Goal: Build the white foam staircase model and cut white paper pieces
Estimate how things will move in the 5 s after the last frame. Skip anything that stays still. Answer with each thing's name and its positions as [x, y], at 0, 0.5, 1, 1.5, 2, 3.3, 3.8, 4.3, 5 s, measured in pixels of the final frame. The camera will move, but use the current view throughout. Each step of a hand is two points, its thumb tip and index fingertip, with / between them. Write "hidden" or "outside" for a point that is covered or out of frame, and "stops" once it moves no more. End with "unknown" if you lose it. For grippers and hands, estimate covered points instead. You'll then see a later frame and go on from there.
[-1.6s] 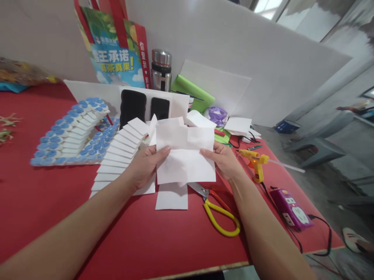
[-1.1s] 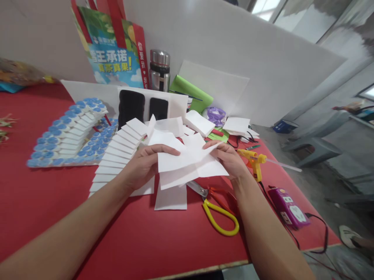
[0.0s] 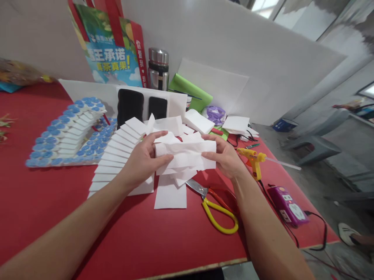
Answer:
yellow and red scissors: [213, 204] [213, 204] [213, 204] [213, 204] [213, 204] [213, 204] [207, 200] [207, 190] [206, 172]
white paper sheet: [185, 156] [186, 153] [189, 159] [197, 165] [186, 182] [189, 163] [184, 149] [174, 140] [176, 136]
left hand: [176, 157]/[171, 138] [174, 150]/[174, 144] [175, 162]/[180, 159] [172, 165]/[177, 173] [189, 187]/[185, 198] [184, 174]/[186, 183] [184, 160]/[181, 169] [175, 150]/[173, 156] [175, 150]/[174, 155]
right hand: [202, 155]/[203, 141] [204, 154]/[197, 150] [209, 156]/[205, 155] [215, 152]/[215, 157] [201, 170]/[202, 172] [200, 147]/[204, 144] [219, 208]/[211, 199] unknown

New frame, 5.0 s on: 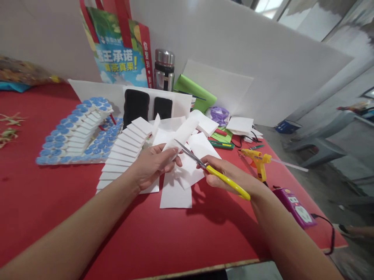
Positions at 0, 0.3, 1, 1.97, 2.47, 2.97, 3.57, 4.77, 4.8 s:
yellow and red scissors: [214, 171] [210, 171] [207, 170] [204, 192] [210, 194] stops
white paper sheet: [182, 135] [183, 142] [181, 141] [183, 150] hidden hidden hidden hidden hidden
white paper sheet: [203, 146] [203, 146] [203, 146] [203, 146] [203, 146] [203, 146] [209, 147] [185, 153] [187, 153]
left hand: [182, 149]/[180, 154] [185, 151]/[183, 158] [184, 152]/[181, 157] [183, 153]/[181, 127] unknown
right hand: [202, 180]/[202, 173] [198, 178]/[199, 173] [194, 180]/[197, 171] [200, 189]/[207, 185] [207, 154]/[212, 152] [211, 154]/[214, 155] [214, 149]/[222, 144] [208, 144]/[201, 141] [207, 147]/[200, 143]

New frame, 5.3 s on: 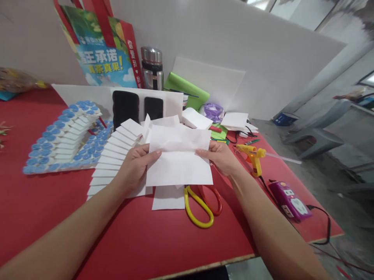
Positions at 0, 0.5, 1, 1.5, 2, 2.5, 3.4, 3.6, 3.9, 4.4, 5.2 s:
yellow and red scissors: [199, 198] [199, 198] [199, 198] [199, 198] [199, 198] [199, 198] [199, 198] [199, 198] [199, 198] [199, 198] [188, 191]
white paper sheet: [179, 156] [185, 165] [188, 166] [182, 163] [179, 156] [181, 157] [187, 160] [185, 162] [187, 159] [182, 167] [170, 152]
left hand: [166, 153]/[167, 146] [161, 155]/[162, 152] [159, 163]/[163, 162] [172, 159]/[164, 155] [171, 156]/[164, 152] [171, 161]/[173, 150] [168, 167]/[172, 165] [162, 158]/[170, 165] [179, 172]/[171, 168] [183, 177]/[185, 174] [174, 159]/[169, 147]
right hand: [196, 152]/[195, 149] [204, 154]/[202, 148] [206, 152]/[208, 151] [205, 146]/[205, 153] [198, 152]/[193, 146] [201, 157]/[197, 153] [209, 151]/[210, 154] [216, 148]/[207, 155] [200, 157]/[202, 149] [196, 164]/[199, 157] [202, 209]/[190, 181]

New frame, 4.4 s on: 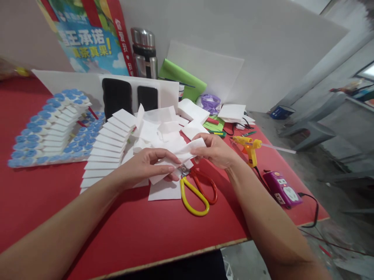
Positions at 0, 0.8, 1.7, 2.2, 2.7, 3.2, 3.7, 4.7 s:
yellow and red scissors: [193, 184] [183, 182] [196, 168] [205, 159] [199, 160] stops
white paper sheet: [177, 159] [165, 143] [155, 134] [157, 135] [164, 141] [163, 141] [162, 141] [158, 144]
left hand: [178, 168]/[180, 165] [169, 151]/[163, 139] [161, 142]/[160, 140] [161, 138]/[161, 141] [170, 143]/[166, 148] stops
right hand: [191, 154]/[194, 148] [197, 199]/[186, 173] unknown

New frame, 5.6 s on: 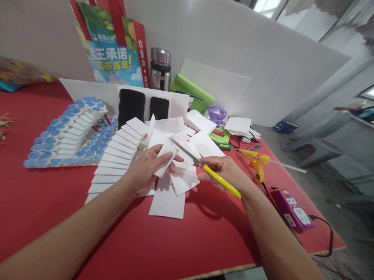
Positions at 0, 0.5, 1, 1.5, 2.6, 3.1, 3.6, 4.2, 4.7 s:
yellow and red scissors: [209, 170] [212, 164] [200, 174] [206, 186] stops
white paper sheet: [207, 145] [207, 145] [207, 145] [206, 146] [181, 158] [190, 161] [197, 164] [200, 175] [195, 177]
left hand: [178, 152]/[176, 155] [180, 165]/[167, 125] [163, 160]/[179, 137] [170, 156]/[177, 136] [173, 152]/[179, 150] [174, 153]/[179, 150] [176, 158]/[177, 155] [177, 165]/[175, 167] [177, 163]/[171, 168]
right hand: [196, 180]/[195, 168] [197, 166]/[203, 161] [197, 174]/[200, 173] [209, 160]/[212, 153] [210, 147]/[206, 145] [206, 158]/[203, 151] [213, 156]/[211, 152] [215, 157]/[216, 159] [216, 157]/[212, 163]

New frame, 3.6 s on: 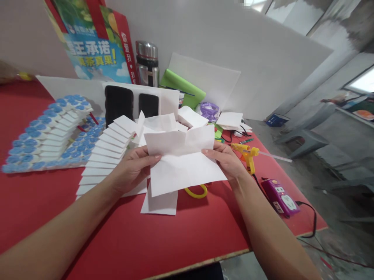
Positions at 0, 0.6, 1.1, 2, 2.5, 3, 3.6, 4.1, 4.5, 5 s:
yellow and red scissors: [196, 191] [196, 191] [196, 191] [196, 191] [196, 191] [196, 191] [196, 191] [196, 191] [196, 191] [186, 174]
white paper sheet: [183, 159] [185, 170] [181, 172] [179, 155] [184, 160] [187, 165] [186, 160] [176, 171] [177, 157] [167, 145]
left hand: [165, 155]/[167, 152] [165, 162]/[164, 164] [166, 160]/[160, 166] [168, 153]/[166, 147] [168, 161]/[168, 157] [166, 168]/[167, 169] [173, 171]/[164, 167] [180, 178]/[175, 189] [174, 167]/[172, 176] [169, 157]/[169, 162]
right hand: [202, 152]/[200, 147] [204, 153]/[206, 154] [206, 152]/[202, 159] [196, 158]/[194, 152] [203, 158]/[200, 155] [209, 156]/[210, 158] [200, 158]/[203, 149] [189, 163]/[190, 153] [197, 158]/[204, 161] [196, 184]/[198, 180]

